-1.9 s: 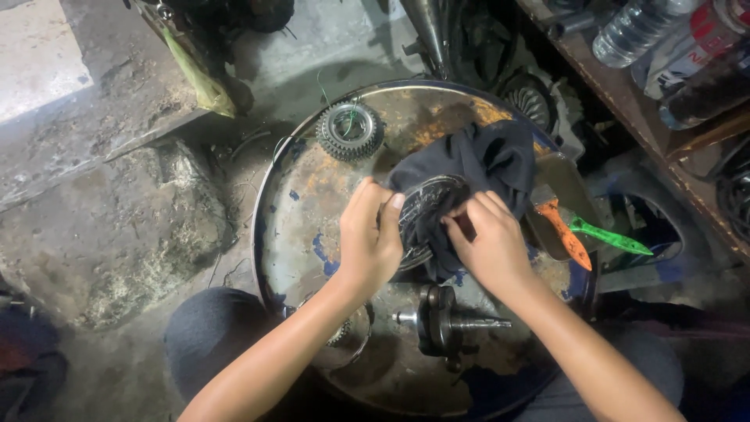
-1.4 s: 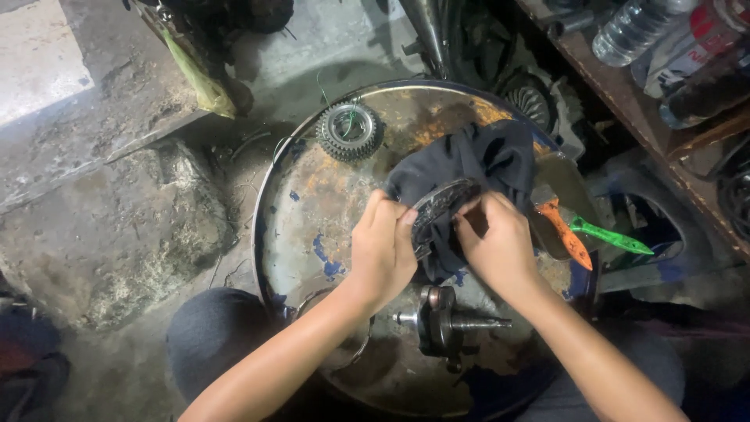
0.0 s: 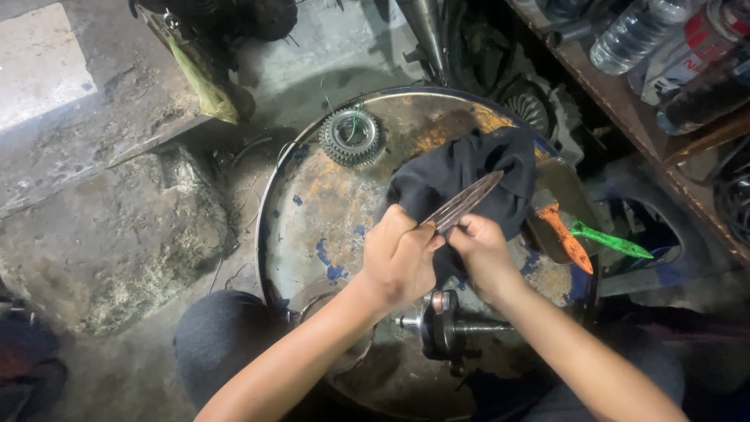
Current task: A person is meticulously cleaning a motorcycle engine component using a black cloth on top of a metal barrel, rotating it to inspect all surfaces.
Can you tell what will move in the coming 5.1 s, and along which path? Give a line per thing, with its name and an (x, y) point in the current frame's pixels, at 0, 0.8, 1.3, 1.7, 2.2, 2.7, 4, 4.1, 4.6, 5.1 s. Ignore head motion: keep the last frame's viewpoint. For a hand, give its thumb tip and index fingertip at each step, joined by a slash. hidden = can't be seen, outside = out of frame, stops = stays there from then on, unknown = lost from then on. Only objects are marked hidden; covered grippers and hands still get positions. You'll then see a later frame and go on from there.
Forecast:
round metal plate with center hole: (459, 204) (454, 204) (446, 208) (437, 213) (429, 213) (389, 186) (402, 206) (401, 204) (398, 197) (402, 206)
black cloth: (466, 185) (464, 188) (470, 185) (470, 187) (473, 191) (460, 210) (469, 194) stops
left hand: (437, 236)/(436, 230) (432, 220)/(426, 225) (428, 220)/(421, 229) (420, 212)/(412, 225) (401, 195)/(403, 213) (331, 161)/(337, 176) (350, 171)/(356, 187) (345, 171)/(351, 188) (338, 165)/(344, 184) (349, 167)/(356, 187)
right hand: (441, 226)/(434, 225) (460, 217)/(463, 216) (457, 220)/(463, 222) (448, 226)/(455, 230) (449, 229)/(450, 230) (492, 204)/(487, 206) (436, 239)/(437, 226) (434, 251)/(433, 229) (439, 255)/(420, 240) (457, 234)/(442, 217)

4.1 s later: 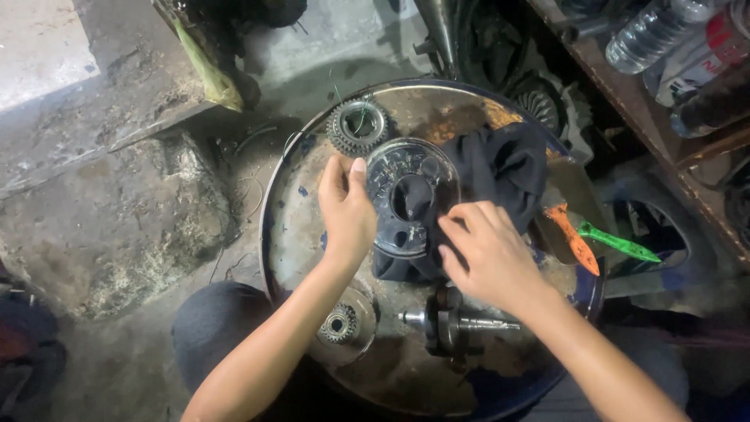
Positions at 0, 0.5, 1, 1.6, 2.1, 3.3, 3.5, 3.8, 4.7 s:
right hand: (441, 247)/(441, 225) (446, 252)/(428, 235) (465, 230)/(451, 213) (440, 255)/(434, 246) (440, 264)/(428, 257) (476, 233)/(457, 219) (443, 262)/(427, 254) (464, 239)/(447, 224) (467, 239)/(447, 228)

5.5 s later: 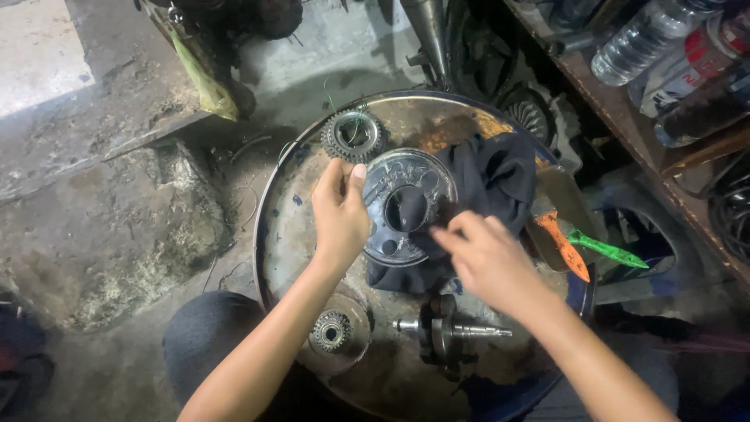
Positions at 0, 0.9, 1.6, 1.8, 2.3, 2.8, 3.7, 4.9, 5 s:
right hand: (455, 252)/(436, 241) (450, 255)/(433, 243) (448, 256)/(431, 246) (452, 250)/(433, 239) (467, 243)/(447, 227) (471, 239)/(451, 225) (464, 244)/(448, 225) (456, 246)/(458, 237) (444, 262)/(444, 251)

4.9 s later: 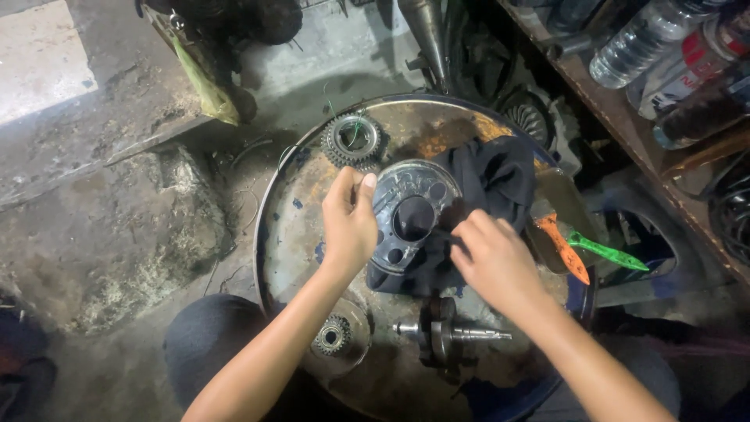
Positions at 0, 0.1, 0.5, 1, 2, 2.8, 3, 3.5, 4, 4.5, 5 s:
right hand: (455, 248)/(456, 240) (443, 265)/(443, 254) (445, 261)/(447, 254) (493, 209)/(495, 198) (474, 228)/(458, 216) (465, 227)/(452, 225) (466, 221)/(455, 217) (471, 221)/(456, 225) (473, 223)/(461, 229) (474, 221)/(470, 230) (475, 218)/(471, 222)

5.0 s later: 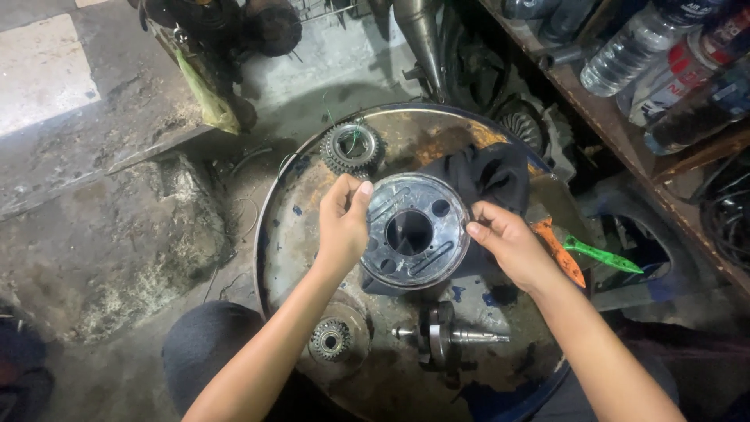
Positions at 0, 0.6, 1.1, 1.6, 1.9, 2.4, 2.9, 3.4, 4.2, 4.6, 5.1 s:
round metal plate with center hole: (410, 231) (411, 233) (411, 234) (411, 235) (410, 234) (411, 235) (410, 238) (409, 235) (391, 217) (421, 231) (420, 236)
black cloth: (479, 191) (479, 191) (479, 191) (479, 191) (479, 191) (479, 191) (479, 191) (479, 191) (472, 215) (467, 197) (469, 197)
left hand: (364, 182)/(366, 201) (365, 182)/(367, 203) (364, 183)/(365, 204) (365, 186)/(366, 207) (362, 183)/(365, 205) (362, 185)/(363, 206) (363, 189)/(364, 209) (362, 186)/(363, 207) (352, 176)/(349, 192) (419, 225)/(412, 239) (411, 221)/(404, 238)
right hand: (472, 222)/(468, 226) (467, 222)/(464, 226) (467, 223)/(458, 223) (465, 223)/(461, 223) (469, 224)/(469, 232) (469, 226)/(459, 229) (461, 229)/(453, 233) (466, 227)/(460, 231) (515, 206)/(514, 196) (463, 235)/(460, 221) (450, 242)/(439, 238)

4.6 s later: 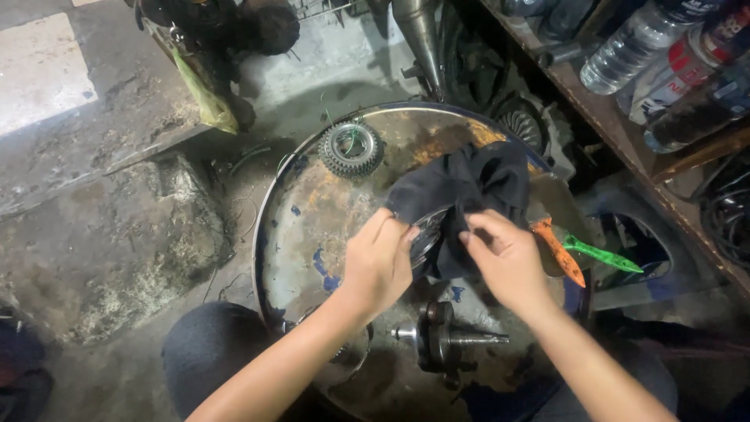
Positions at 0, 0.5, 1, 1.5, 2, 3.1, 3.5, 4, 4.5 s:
round metal plate with center hole: (420, 232) (419, 237) (424, 238) (423, 233) (420, 236) (421, 232) (413, 220) (417, 229) (393, 217)
black cloth: (465, 197) (468, 198) (468, 198) (468, 199) (466, 199) (469, 201) (472, 207) (469, 205) (469, 217)
left hand: (417, 227)/(410, 240) (409, 222)/(402, 239) (408, 222)/(403, 239) (393, 215)/(392, 235) (396, 213)/(393, 232) (393, 207)/(392, 228) (380, 202)/(381, 223) (390, 202)/(387, 220) (349, 170)/(350, 190)
right hand: (461, 236)/(459, 221) (449, 243)/(438, 239) (451, 248)/(444, 247) (453, 242)/(445, 239) (456, 240)/(446, 241) (452, 241)/(446, 237) (424, 264)/(415, 259) (434, 259)/(422, 256) (511, 195)/(507, 183)

